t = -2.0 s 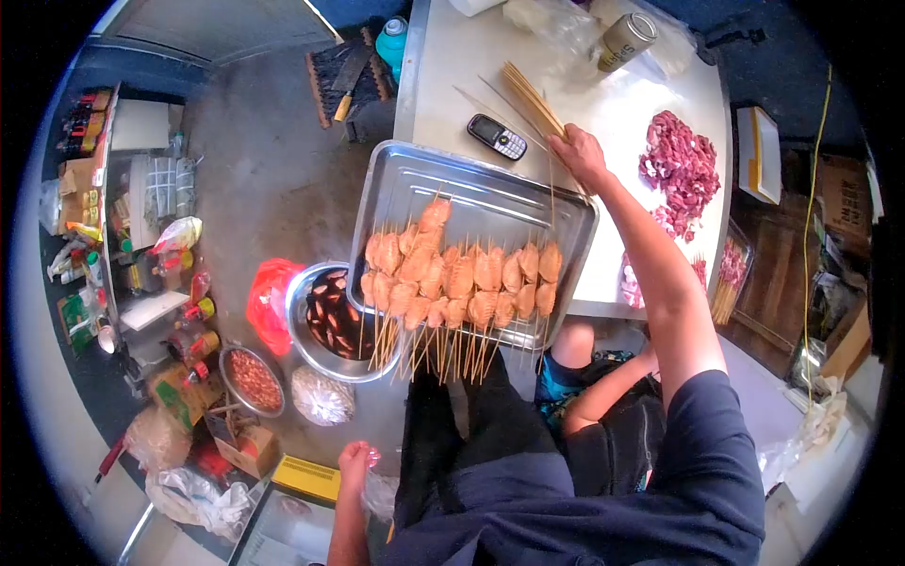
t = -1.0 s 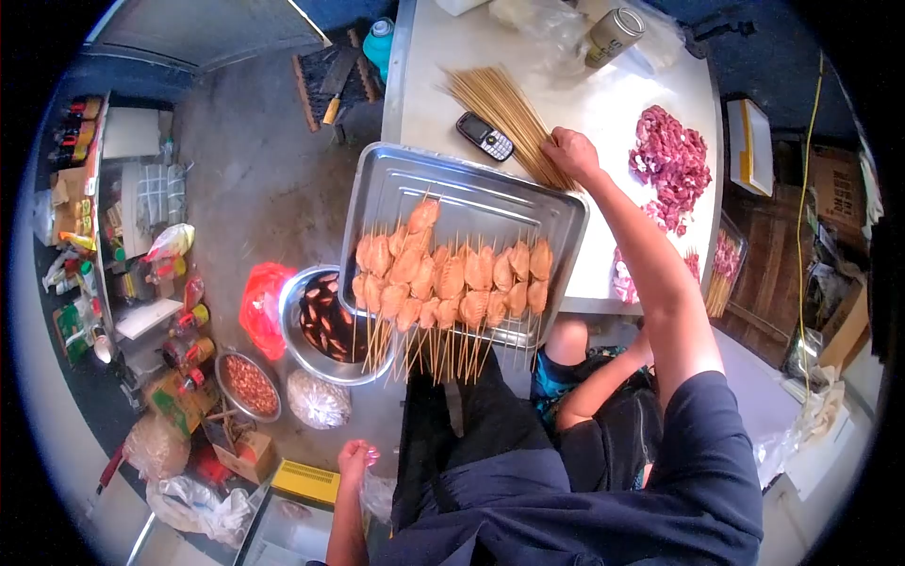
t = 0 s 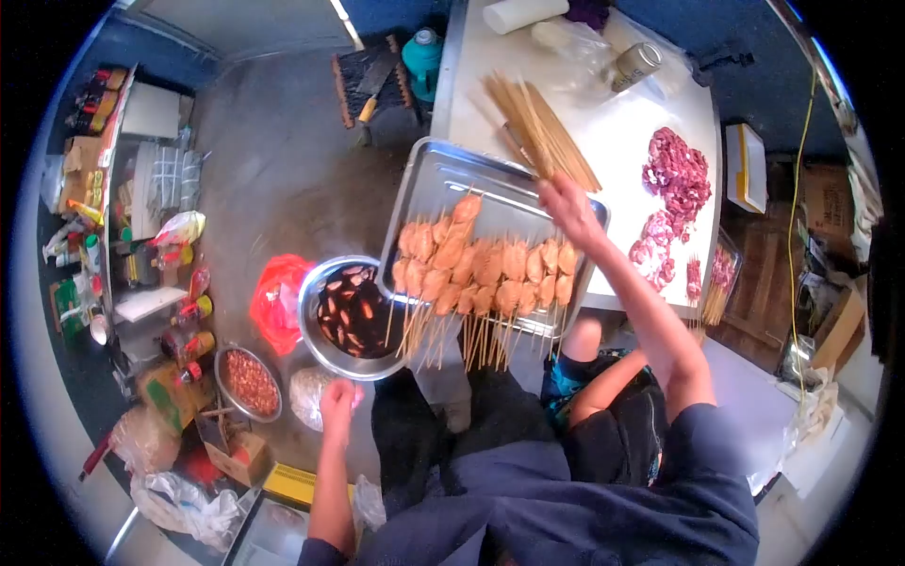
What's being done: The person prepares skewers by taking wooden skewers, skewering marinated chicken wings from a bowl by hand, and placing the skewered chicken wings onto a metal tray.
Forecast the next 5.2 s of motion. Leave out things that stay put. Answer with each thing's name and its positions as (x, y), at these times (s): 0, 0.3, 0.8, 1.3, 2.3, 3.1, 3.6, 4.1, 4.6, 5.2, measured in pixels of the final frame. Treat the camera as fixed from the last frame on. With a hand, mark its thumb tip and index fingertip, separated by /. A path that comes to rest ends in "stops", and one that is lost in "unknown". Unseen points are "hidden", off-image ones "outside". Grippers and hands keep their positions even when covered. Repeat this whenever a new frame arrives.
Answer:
small bundle of wooden skewers: (534, 134) (304, 344) (299, 360) (319, 338) (306, 322) (322, 371) (336, 369) (350, 350) (368, 357) (393, 351)
folding stool with black straps: hidden hidden (390, 448) (420, 451) (434, 435) (402, 407) (402, 410) stops
left hand: (353, 387)/(355, 386) (324, 359)/(347, 336) (287, 338)/(296, 356) (318, 325)/(335, 333) (313, 314)/(330, 323) (313, 358)/(333, 364) (329, 359)/(348, 361) (356, 341)/(374, 348) (369, 355)/(385, 353) (366, 348)/(364, 336)
right hand: (543, 184)/(548, 194) (343, 382)/(352, 390) (398, 386)/(406, 393) (427, 431)/(430, 426) (427, 417)/(432, 414) (410, 384)/(416, 381) (397, 399)/(405, 394) (388, 367)/(388, 358) (377, 369)/(378, 370) (395, 366)/(397, 358)

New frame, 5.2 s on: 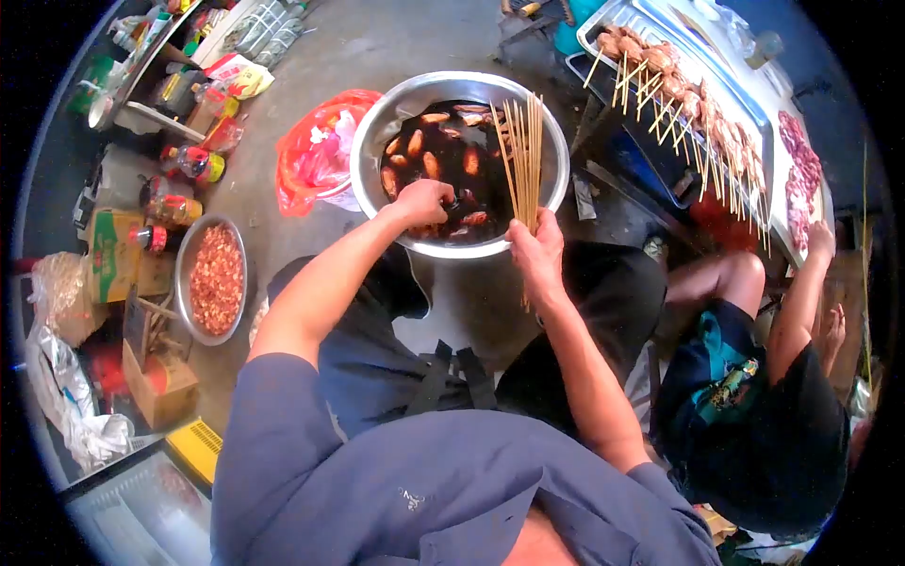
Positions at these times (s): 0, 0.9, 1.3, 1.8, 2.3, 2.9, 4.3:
small bundle of wooden skewers: (525, 191) (536, 196) (546, 201) (530, 214) (521, 217) (496, 219) (503, 224)
marinated chicken wing: hidden (475, 217) (478, 192) (458, 174) (447, 167) (424, 132) (426, 128)
left hand: (442, 220)/(447, 201) (472, 231)/(471, 219) (482, 206)/(479, 195) (463, 181)/(456, 168) (449, 151)/(456, 155) (419, 117)/(433, 119) (421, 114)/(432, 115)
right hand: (517, 223)/(519, 218) (518, 222)/(517, 220) (527, 225)/(526, 223) (512, 241)/(511, 242) (505, 246)/(505, 246) (486, 259)/(485, 260) (488, 257)/(488, 259)

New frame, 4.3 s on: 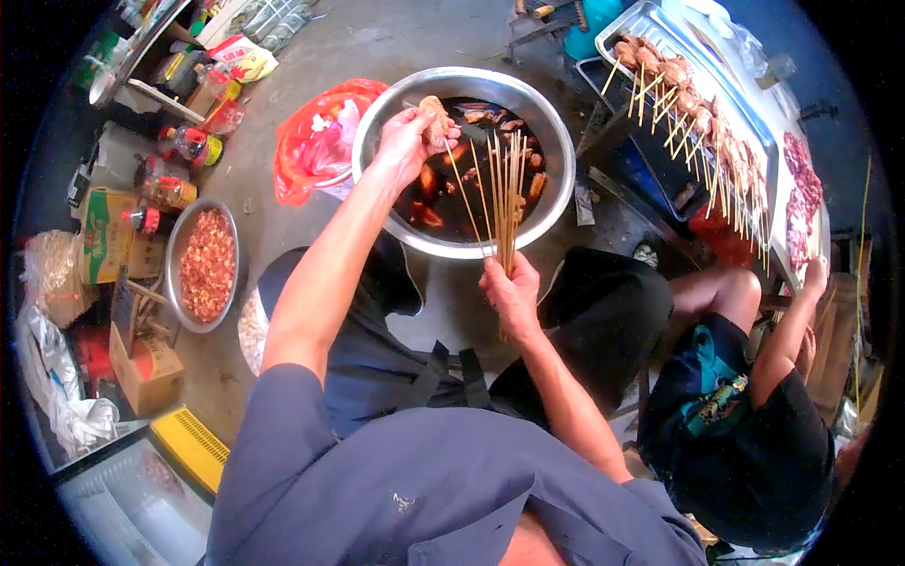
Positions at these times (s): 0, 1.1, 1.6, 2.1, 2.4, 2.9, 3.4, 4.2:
small bundle of wooden skewers: (506, 226) (521, 245) (533, 232) (539, 226) (519, 234) (526, 237) stops
marinated chicken wing: (434, 123) (478, 184) (496, 197) (499, 199) (479, 216) (490, 217) stops
pair of wooden skewers: hidden (493, 231) (509, 218) (512, 210) (489, 217) (498, 219) (498, 216) (505, 214)
left hand: (430, 109)/(441, 110) (484, 174)/(488, 178) (499, 184)/(505, 183) (494, 176)/(496, 185) (438, 179)/(419, 161) (449, 158)/(452, 149) (447, 158)/(436, 149) (460, 139)/(464, 129)
right hand: (490, 259)/(489, 262) (492, 272)/(493, 278) (505, 244)/(505, 250) (511, 245)/(511, 251) (493, 262)/(492, 262) (500, 262)/(499, 266) stops

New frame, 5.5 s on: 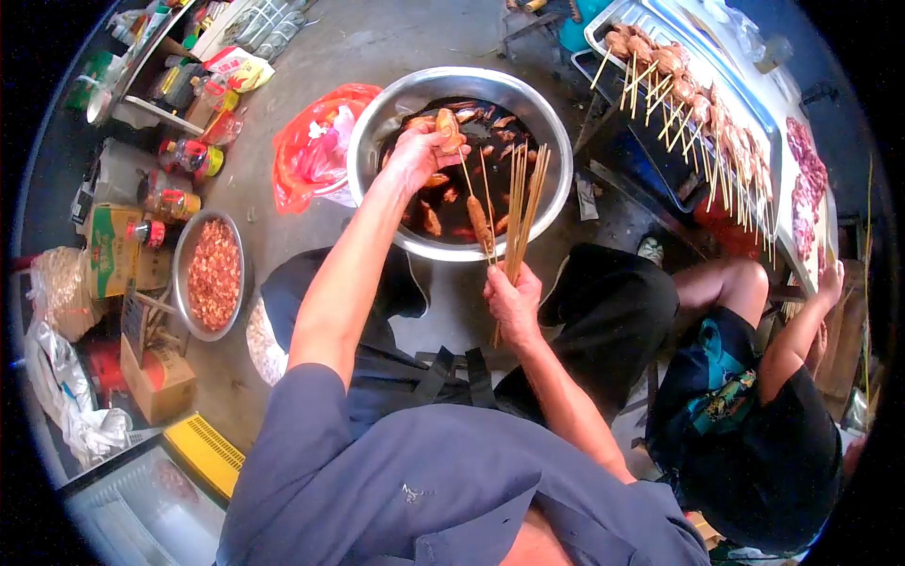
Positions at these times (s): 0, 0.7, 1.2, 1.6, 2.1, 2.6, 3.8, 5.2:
small bundle of wooden skewers: (516, 236) (524, 242) (522, 217) (516, 230) (504, 238) (500, 240) (520, 234) (510, 240)
marinated chicken wing: (478, 222) (487, 219) (496, 208) (463, 168) (435, 151) (434, 153) (471, 185) (462, 206)
marinated chicken wing: (448, 132) (474, 163) (483, 160) (429, 126) (402, 119) (404, 114) (460, 144) (452, 158)
pair of wooden skewers: (485, 219) (493, 224) (496, 211) (468, 192) (449, 189) (446, 188) (474, 208) (466, 225)
left hand: (448, 131)/(452, 122) (473, 167)/(477, 158) (494, 184)/(497, 194) (454, 148)/(465, 157) (431, 138)/(438, 135) (438, 140)/(440, 138) (474, 174)/(483, 163) (459, 157)/(465, 162)
right hand: (492, 268)/(493, 272) (497, 264)/(497, 269) (497, 249)/(496, 253) (495, 266)/(494, 271) (487, 279)/(486, 284) (488, 280)/(487, 285) (495, 267)/(495, 271) (491, 279)/(490, 280)

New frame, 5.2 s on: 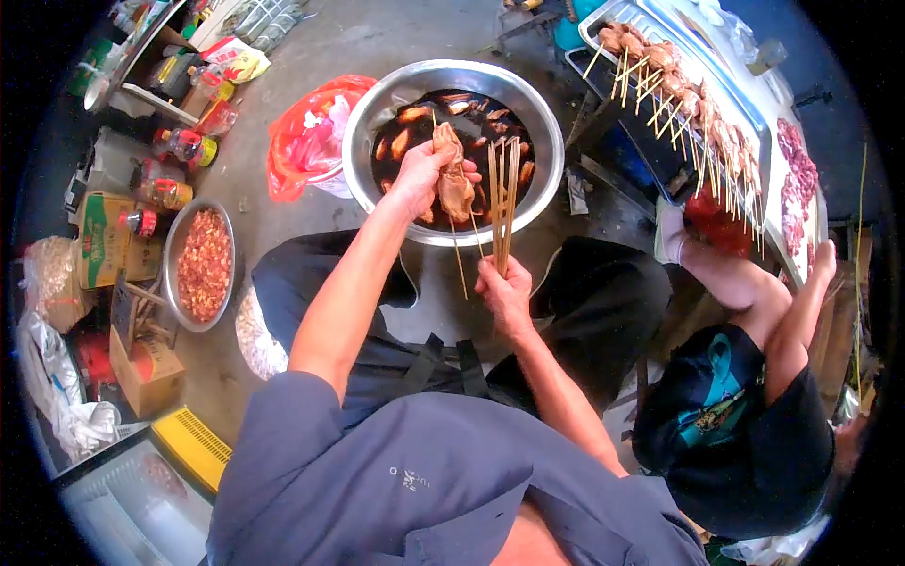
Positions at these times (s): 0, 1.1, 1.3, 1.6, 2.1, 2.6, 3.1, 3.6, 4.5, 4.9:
small bundle of wooden skewers: (502, 226) (516, 213) (506, 211) (483, 213) (508, 212) (518, 232) (515, 245) (513, 247) (510, 242) (508, 241)
marinated chicken wing: (455, 192) (481, 212) (463, 148) (524, 18) hidden hidden hidden hidden hidden hidden
marinated chicken wing: (447, 146) (483, 164) (464, 97) outside hidden hidden hidden hidden hidden hidden
marinated chicken wing: hidden hidden hidden hidden hidden hidden (428, 144) (455, 140) stops
pair of wooden skewers: (458, 212) (474, 232) (462, 166) (497, 56) (598, 48) (598, 52) (598, 52) hidden hidden hidden
left hand: (453, 145)/(459, 150) (492, 185)/(498, 183) (478, 119)/(480, 118) (554, 23)/(552, 17) (662, 40)/(649, 29) (410, 135)/(396, 134) (431, 154)/(432, 147) (455, 142)/(461, 131) (464, 149)/(470, 147) (456, 134)/(466, 143)
right hand: (483, 264)/(481, 265) (492, 240)/(488, 240) (487, 248)/(480, 250) (484, 255)/(476, 259) (501, 256)/(493, 256) (503, 263)/(500, 262) (498, 276)/(503, 276) (496, 274)/(497, 277) stops

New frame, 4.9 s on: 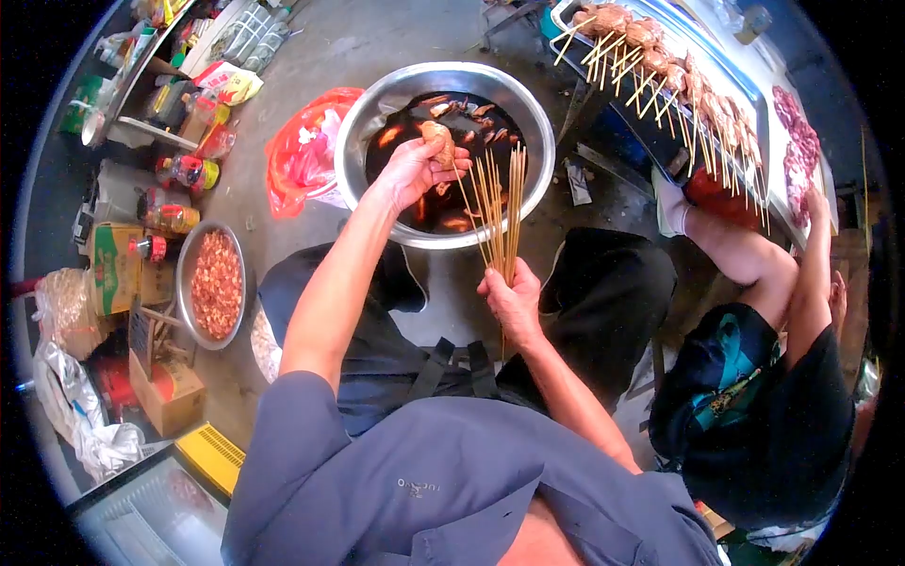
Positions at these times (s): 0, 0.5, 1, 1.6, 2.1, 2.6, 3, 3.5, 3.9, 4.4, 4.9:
small bundle of wooden skewers: (503, 238) (504, 241) (511, 237) (523, 221) (516, 231) (507, 232) (496, 236) (497, 236) (506, 239) (509, 220) (501, 224)
marinated chicken wing: (438, 144) (450, 148) (476, 177) (481, 180) (474, 191) (466, 202) (453, 208) (456, 208) (463, 208) (475, 197) (458, 178)
marinated chicken wing: hidden hidden hidden hidden (430, 172) (431, 149) (417, 138) (427, 145) (451, 164) (459, 152) (429, 140)
left hand: (442, 136)/(453, 144) (456, 151)/(460, 150) (481, 181)/(490, 181) (483, 180)/(491, 180) (427, 179)/(427, 173) (433, 145)/(434, 142) (415, 129)/(426, 127) (426, 141)/(433, 136) (450, 161)/(453, 156) (461, 157)/(468, 161) (450, 158)/(464, 154)
right hand: (489, 272)/(490, 273) (490, 272)/(492, 275) (492, 261)/(494, 264) (501, 242)/(500, 243) (495, 257)/(493, 256) (488, 261)/(488, 261) (482, 265)/(481, 266) (482, 266)/(482, 268) (485, 266)/(486, 267) (488, 246)/(487, 246) (483, 250)/(481, 251)

